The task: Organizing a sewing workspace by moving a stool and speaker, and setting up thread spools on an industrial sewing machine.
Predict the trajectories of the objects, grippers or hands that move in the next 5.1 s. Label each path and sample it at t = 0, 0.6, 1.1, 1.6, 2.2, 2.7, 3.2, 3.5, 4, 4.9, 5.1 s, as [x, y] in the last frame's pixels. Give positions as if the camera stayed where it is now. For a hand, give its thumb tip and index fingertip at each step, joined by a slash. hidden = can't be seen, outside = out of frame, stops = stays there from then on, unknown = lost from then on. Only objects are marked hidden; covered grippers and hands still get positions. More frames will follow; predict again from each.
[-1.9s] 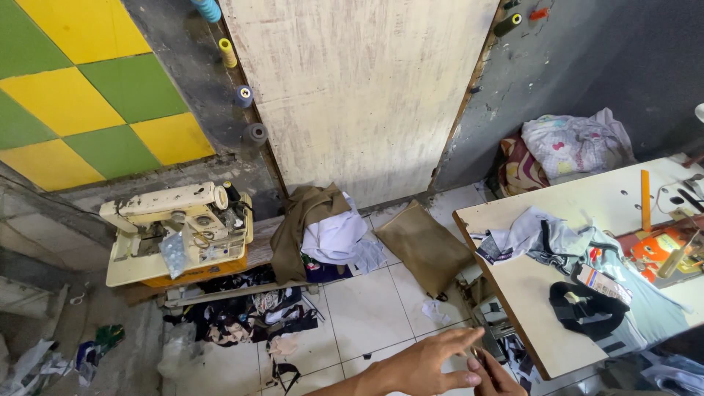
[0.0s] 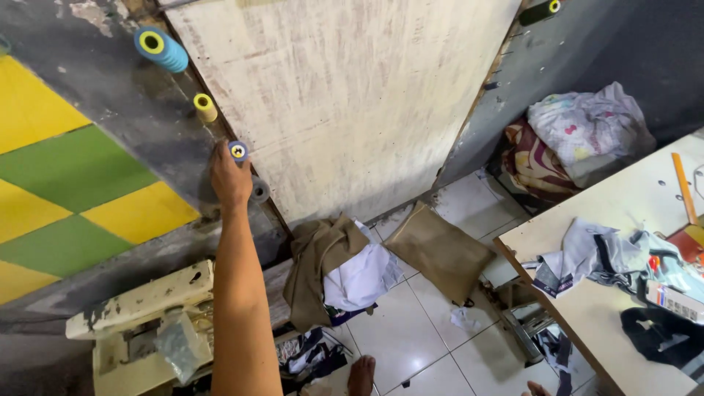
purple-blue thread spool: [239, 152] [385, 282] outside outside [542, 292] [645, 246] [615, 240] [597, 249] [598, 260] [589, 226] [557, 225]
small black thread snips: hidden [512, 379] outside outside [644, 369] [667, 354] [627, 281] [620, 279] [623, 277] [627, 285] [608, 282]
left hand: [250, 160]/[224, 140] [347, 270]/[352, 229] [464, 347]/[466, 299] [500, 350]/[492, 316] [471, 270]/[471, 284] [565, 278]/[549, 263] [562, 271]/[546, 256] [554, 280]/[537, 268] [558, 296]/[541, 284] [552, 256]/[525, 248] [525, 254]/[499, 246]

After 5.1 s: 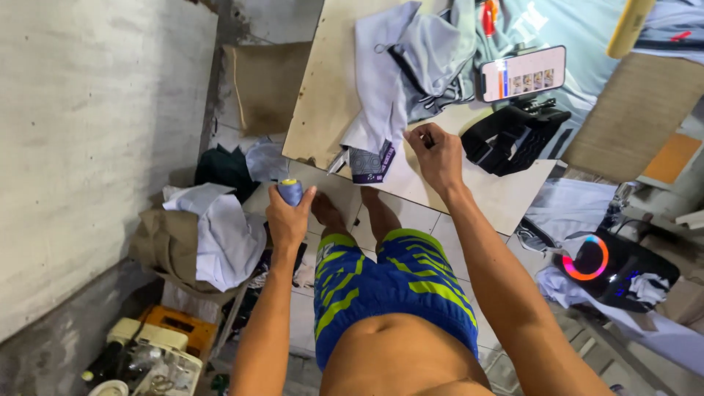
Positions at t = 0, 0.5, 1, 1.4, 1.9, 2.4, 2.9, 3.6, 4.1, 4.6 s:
purple-blue thread spool: [290, 191] [278, 217] [290, 222] [293, 222] [248, 253] [163, 375] outside outside outside outside
small black thread snips: [428, 141] [378, 152] [381, 155] [378, 153] [319, 298] [220, 373] outside outside outside outside
left hand: [313, 188]/[284, 190] [296, 212]/[270, 216] [309, 219]/[284, 220] [313, 219]/[289, 222] [240, 241]/[244, 241] [125, 373]/[152, 353] outside outside outside outside
right hand: [407, 134]/[413, 139] [357, 152]/[365, 150] [359, 152]/[368, 152] [358, 151]/[370, 149] [296, 324]/[306, 320] [288, 285]/[273, 282] outside outside outside outside

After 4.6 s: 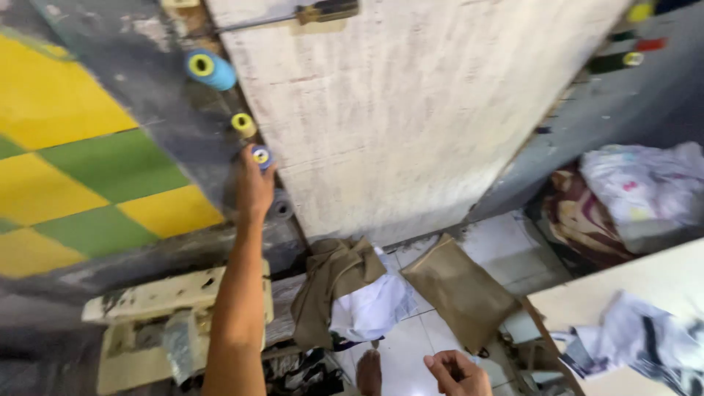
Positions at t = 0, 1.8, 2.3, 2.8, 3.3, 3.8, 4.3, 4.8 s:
small black thread snips: [454, 371] outside outside outside outside outside outside outside
right hand: [427, 357]/[433, 368] outside outside outside outside outside outside outside

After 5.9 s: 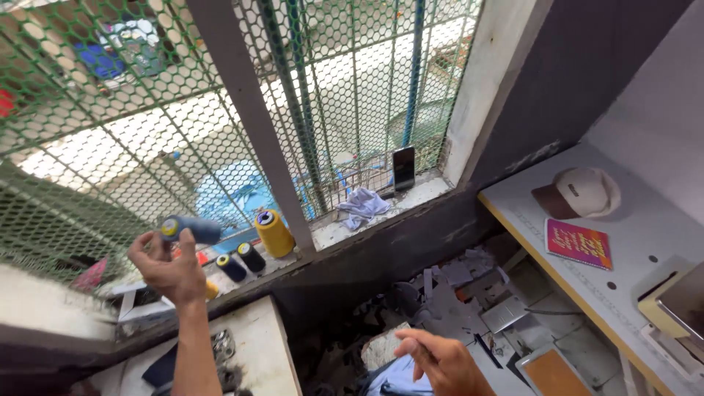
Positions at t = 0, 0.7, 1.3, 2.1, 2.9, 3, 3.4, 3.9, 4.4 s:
grey-blue thread spool: [191, 230] [533, 384] outside outside outside outside hidden hidden hidden
small black thread snips: [427, 352] outside outside hidden hidden hidden hidden hidden hidden
left hand: [186, 233]/[155, 235] [499, 370]/[487, 332] outside outside outside outside unknown
right hand: [410, 341]/[398, 335] outside outside outside unknown

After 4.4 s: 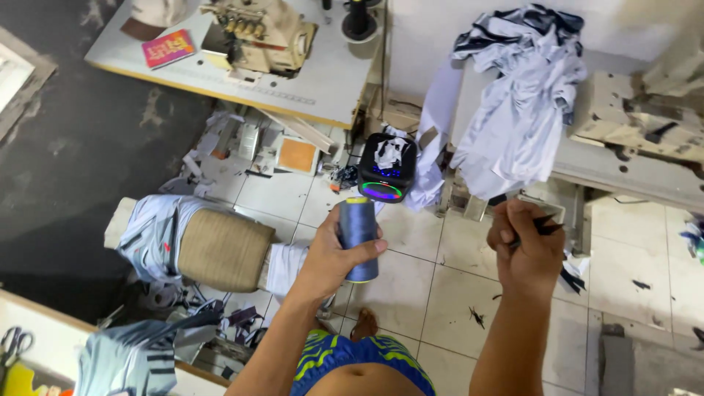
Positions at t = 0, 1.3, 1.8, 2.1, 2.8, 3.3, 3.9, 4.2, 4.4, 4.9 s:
grey-blue thread spool: [359, 239] outside [124, 388] [142, 381] [128, 390] [304, 313] [569, 238] [655, 220] [672, 176] outside
small black thread snips: [543, 227] [117, 320] [121, 331] [110, 345] [115, 342] [246, 246] [636, 266] [688, 217] outside outside
left hand: [388, 248]/[369, 216] outside [136, 388]/[100, 393] [148, 393]/[127, 379] outside/[119, 382] [320, 324]/[293, 300] [584, 258]/[577, 236] [667, 241]/[636, 216] [680, 194]/[664, 180] outside
right hand: [515, 203]/[504, 208] [107, 331]/[114, 338] [112, 343]/[119, 345] [103, 356]/[110, 355] [110, 349]/[115, 347] [240, 257]/[250, 255] [607, 259]/[608, 269] [669, 209]/[668, 215] [691, 190]/[689, 196] outside

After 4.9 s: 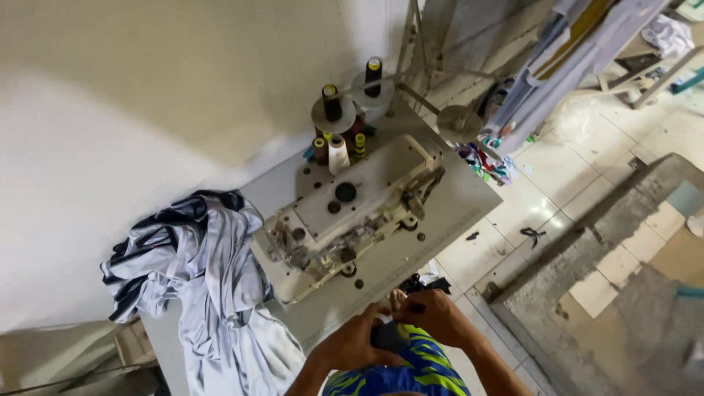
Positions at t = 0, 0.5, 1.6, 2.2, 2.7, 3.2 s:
grey-blue thread spool: [387, 335] [406, 248] hidden hidden hidden hidden
small black thread snips: [415, 308] [448, 241] [409, 64] [407, 69] [387, 83] [365, 71]
left hand: [401, 363]/[397, 314] [413, 257]/[402, 236] [356, 168]/[351, 163] [374, 92]/[370, 92] [355, 101]/[351, 100] [348, 103]/[346, 102]
right hand: [400, 316]/[418, 320] [448, 248]/[453, 243] [406, 66]/[406, 63] [405, 67]/[404, 67] [383, 81]/[382, 75] [363, 74]/[360, 76]

